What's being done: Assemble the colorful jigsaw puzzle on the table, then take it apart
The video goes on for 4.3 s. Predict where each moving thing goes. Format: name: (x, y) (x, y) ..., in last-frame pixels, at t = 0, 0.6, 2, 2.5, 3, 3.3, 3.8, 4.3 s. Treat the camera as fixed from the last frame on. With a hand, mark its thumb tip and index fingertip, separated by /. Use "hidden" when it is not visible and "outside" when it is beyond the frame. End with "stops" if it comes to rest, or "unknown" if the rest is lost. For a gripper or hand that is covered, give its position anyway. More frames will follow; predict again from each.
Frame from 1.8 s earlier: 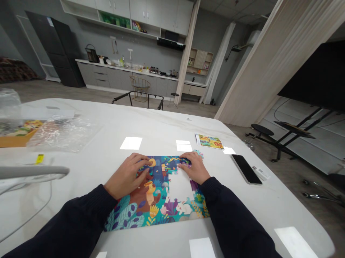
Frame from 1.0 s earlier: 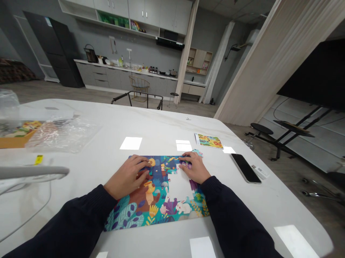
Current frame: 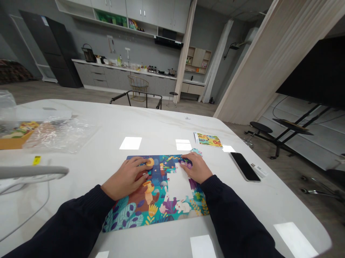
teal and white puzzle piece: (197, 152) (197, 153) (176, 188) (173, 191) (171, 190) (171, 190) stops
right hand: (181, 164)/(180, 158) (196, 157)/(198, 147) (170, 200)/(174, 184) (173, 199)/(171, 187) (174, 200)/(169, 193) (175, 201)/(168, 194) (196, 154)/(199, 148) (196, 154)/(199, 150)

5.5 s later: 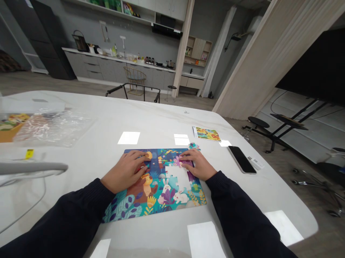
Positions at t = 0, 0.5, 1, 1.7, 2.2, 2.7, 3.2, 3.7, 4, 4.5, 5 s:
teal and dark blue puzzle piece: (194, 146) (194, 146) (194, 146) (183, 161) (172, 169) stops
teal and pink puzzle piece: hidden hidden hidden hidden (194, 148) (194, 148) (193, 147) (186, 163) (182, 170) stops
right hand: (181, 164)/(178, 161) (181, 163)/(177, 162) (195, 151)/(197, 141) (182, 163)/(182, 155) (172, 180)/(171, 172) (177, 167)/(173, 161) (194, 150)/(196, 144) (189, 166)/(187, 158) (184, 174)/(180, 169) stops

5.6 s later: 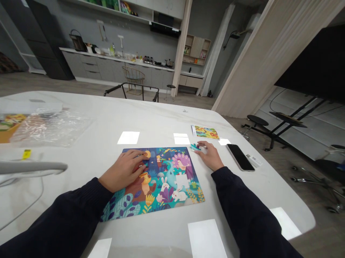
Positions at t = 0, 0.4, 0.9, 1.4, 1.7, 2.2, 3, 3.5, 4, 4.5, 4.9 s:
turquoise puzzle piece: (195, 147) (187, 168) (183, 179) stops
stack of blue and red puzzle pieces: hidden hidden hidden hidden hidden hidden hidden (126, 155) (134, 153) (136, 152) (123, 164)
stack of dark blue puzzle pieces: hidden hidden hidden hidden hidden hidden hidden (186, 151) (180, 148) (175, 149) (179, 145)
left hand: (145, 165)/(149, 160) (145, 166)/(149, 160) (145, 165)/(149, 160) (135, 156)/(137, 151) (117, 171)/(118, 158) (115, 189)/(117, 175) (124, 161)/(126, 150) (129, 157)/(130, 148) (137, 160)/(142, 150) (136, 157)/(137, 150) (120, 172)/(130, 158)
right hand: (194, 150)/(197, 144) (188, 172)/(189, 162) (183, 191)/(181, 182) (200, 156)/(198, 151) (195, 160)/(193, 153) (193, 177)/(191, 169) (191, 158)/(191, 151) (184, 153)/(187, 145) (176, 150)/(177, 149) (172, 154)/(171, 143) (175, 146)/(175, 144)

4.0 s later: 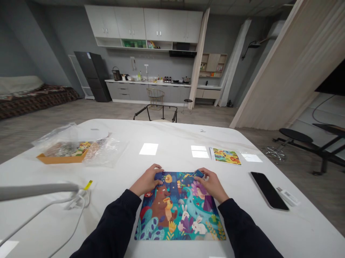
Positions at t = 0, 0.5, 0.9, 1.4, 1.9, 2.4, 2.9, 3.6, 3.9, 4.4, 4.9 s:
stack of blue and red puzzle pieces: (159, 176) (160, 176) (150, 186) (150, 184) (150, 196) (149, 198) (146, 201) (142, 202) (140, 203) (145, 208) (137, 208)
stack of dark blue puzzle pieces: (199, 175) (194, 175) (199, 172) (209, 184) (211, 185) (212, 190) (212, 190) (212, 196) (212, 196) (214, 201) (221, 204)
left hand: (161, 183)/(165, 174) (160, 180)/(161, 174) (148, 193)/(155, 181) (149, 189)/(151, 182) (145, 205)/(150, 195) (146, 205)/(148, 196) (143, 202)/(148, 201) (143, 206)/(149, 209) (143, 213)/(145, 202) (140, 216)/(146, 207) (139, 213)/(140, 204)
right hand: (196, 176)/(196, 175) (191, 179)/(190, 167) (194, 174)/(194, 171) (206, 190)/(204, 178) (206, 189)/(204, 179) (206, 192)/(207, 191) (209, 192)/(209, 190) (208, 202)/(211, 194) (207, 203)/(206, 190) (208, 204)/(210, 199) (212, 207)/(213, 198)

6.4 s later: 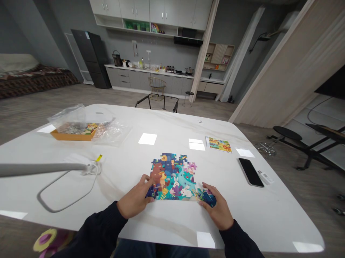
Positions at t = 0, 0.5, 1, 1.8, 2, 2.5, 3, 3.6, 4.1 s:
stack of blue and red puzzle pieces: (151, 191) (153, 190) (152, 191) (172, 165) (159, 162) (159, 162) (158, 160) (167, 159) (168, 157)
left hand: (151, 198)/(157, 186) (149, 200)/(154, 186) (157, 197)/(158, 186) (175, 165)/(172, 158) (161, 166)/(162, 161) (159, 168)/(159, 160) (162, 164)/(161, 159) (167, 167)/(169, 157) (168, 162)/(168, 155)
right hand: (202, 200)/(203, 184) (204, 201)/(202, 192) (205, 198)/(208, 189) (187, 159)/(186, 152) (189, 169)/(192, 158) (188, 169)/(192, 161) (190, 173)/(191, 168) (188, 169)/(188, 167) (188, 172)/(191, 170)

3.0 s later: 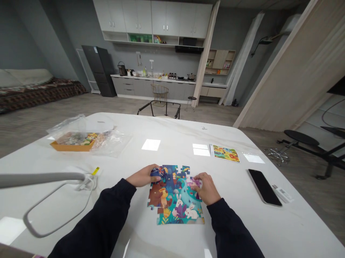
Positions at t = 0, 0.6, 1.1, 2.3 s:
stack of blue and red puzzle pieces: (157, 173) (168, 172) (168, 169) (173, 165)
left hand: (161, 179)/(161, 172) (167, 181)/(169, 169) (168, 176)/(169, 166) (178, 172)/(173, 163)

